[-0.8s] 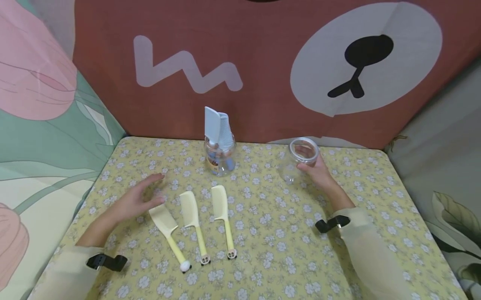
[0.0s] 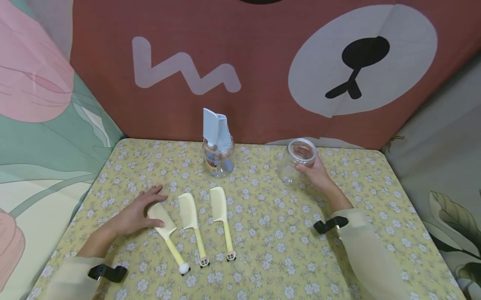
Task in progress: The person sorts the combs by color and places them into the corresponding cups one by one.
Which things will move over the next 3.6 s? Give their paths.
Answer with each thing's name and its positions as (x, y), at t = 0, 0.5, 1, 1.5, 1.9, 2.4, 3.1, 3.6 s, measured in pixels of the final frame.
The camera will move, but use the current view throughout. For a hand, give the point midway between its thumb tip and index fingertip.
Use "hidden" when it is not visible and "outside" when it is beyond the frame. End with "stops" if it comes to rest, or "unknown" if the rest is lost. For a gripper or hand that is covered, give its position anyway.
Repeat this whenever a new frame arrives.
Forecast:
pale yellow comb with panda handle: (165, 233) (164, 231) (161, 232) (162, 227) (159, 215) (169, 205) (183, 190) (223, 168)
left hand: (167, 211) (162, 213) (156, 212) (154, 208) (154, 189) (168, 180) (189, 160) (238, 140)

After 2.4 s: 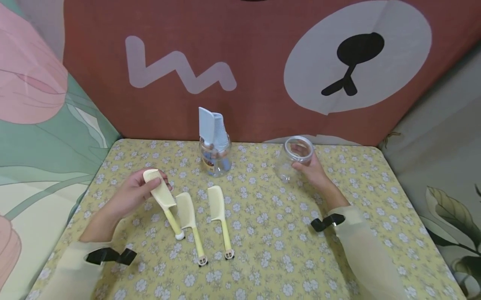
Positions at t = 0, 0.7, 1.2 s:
pale yellow comb with panda handle: (165, 205) (179, 190) (218, 167)
left hand: (164, 180) (185, 160) (234, 138)

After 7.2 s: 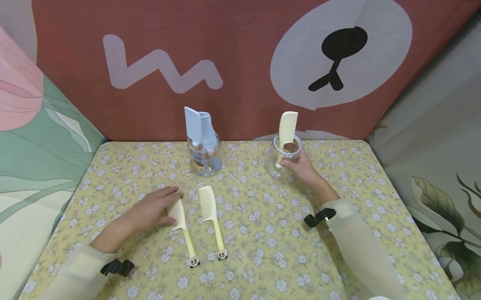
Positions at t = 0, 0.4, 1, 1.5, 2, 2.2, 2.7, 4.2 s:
pale yellow comb with panda handle: (183, 228) (175, 233) (175, 226) (171, 199) (183, 193) (188, 187) (211, 167) (288, 117)
left hand: (182, 208) (171, 219) (168, 198) (171, 177) (186, 170) (192, 163) (222, 144) (307, 89)

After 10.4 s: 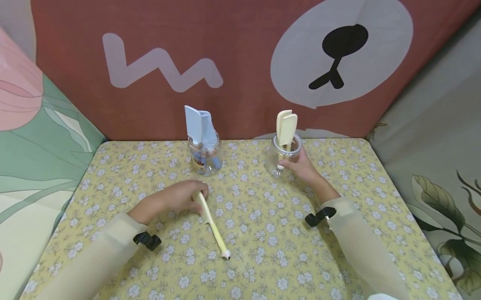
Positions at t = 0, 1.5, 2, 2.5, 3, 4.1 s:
pale yellow comb with panda handle: (210, 220) (225, 216) (227, 213) (231, 192) (247, 167) (283, 118)
left hand: (205, 209) (234, 191) (239, 187) (241, 168) (258, 141) (298, 88)

